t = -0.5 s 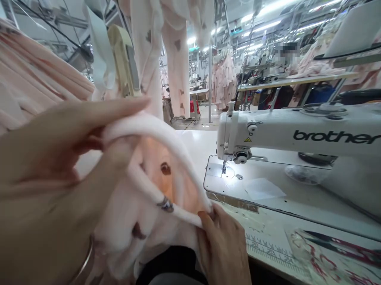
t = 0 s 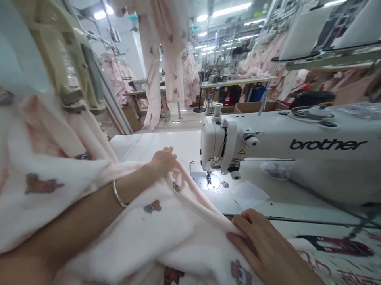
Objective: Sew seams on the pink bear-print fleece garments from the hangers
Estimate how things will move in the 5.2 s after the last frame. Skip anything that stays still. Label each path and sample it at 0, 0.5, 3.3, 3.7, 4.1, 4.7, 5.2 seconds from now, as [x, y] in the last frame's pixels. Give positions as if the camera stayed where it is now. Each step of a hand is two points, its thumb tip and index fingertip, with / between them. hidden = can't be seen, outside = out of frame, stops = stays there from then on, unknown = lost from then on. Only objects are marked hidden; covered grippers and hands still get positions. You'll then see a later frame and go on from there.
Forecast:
pink bear-print fleece garment: [140, 222] [160, 219] [157, 206] [156, 209] [156, 213] [156, 211] [156, 208]
left hand: [176, 162]/[173, 162] [191, 214]/[190, 214] [205, 181]/[200, 181] unknown
right hand: [231, 226]/[234, 234] [256, 279]/[234, 252] unknown

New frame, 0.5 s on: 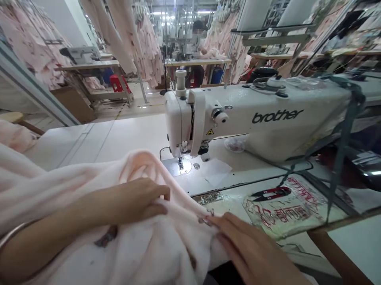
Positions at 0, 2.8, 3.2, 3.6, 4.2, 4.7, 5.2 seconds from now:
pink bear-print fleece garment: [128, 226] [123, 209] [123, 214] [123, 217] [122, 216] [123, 212] [123, 196]
left hand: [165, 208]/[165, 206] [177, 166]/[171, 168] unknown

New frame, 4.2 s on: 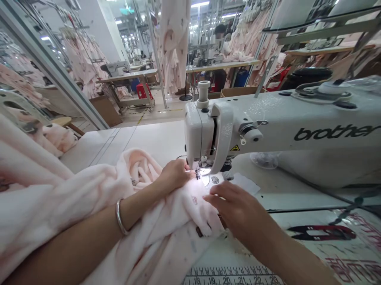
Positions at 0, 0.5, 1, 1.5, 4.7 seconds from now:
pink bear-print fleece garment: [134, 226] [135, 221] [137, 205] [134, 205] hidden
right hand: [214, 203]/[205, 206] [214, 203]/[205, 207] [210, 202]/[195, 199] [210, 206]/[193, 197] unknown

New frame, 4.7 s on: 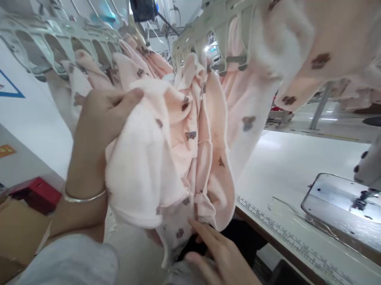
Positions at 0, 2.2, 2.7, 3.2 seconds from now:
pink bear-print fleece garment: [164, 154] hidden [255, 181] [255, 181]

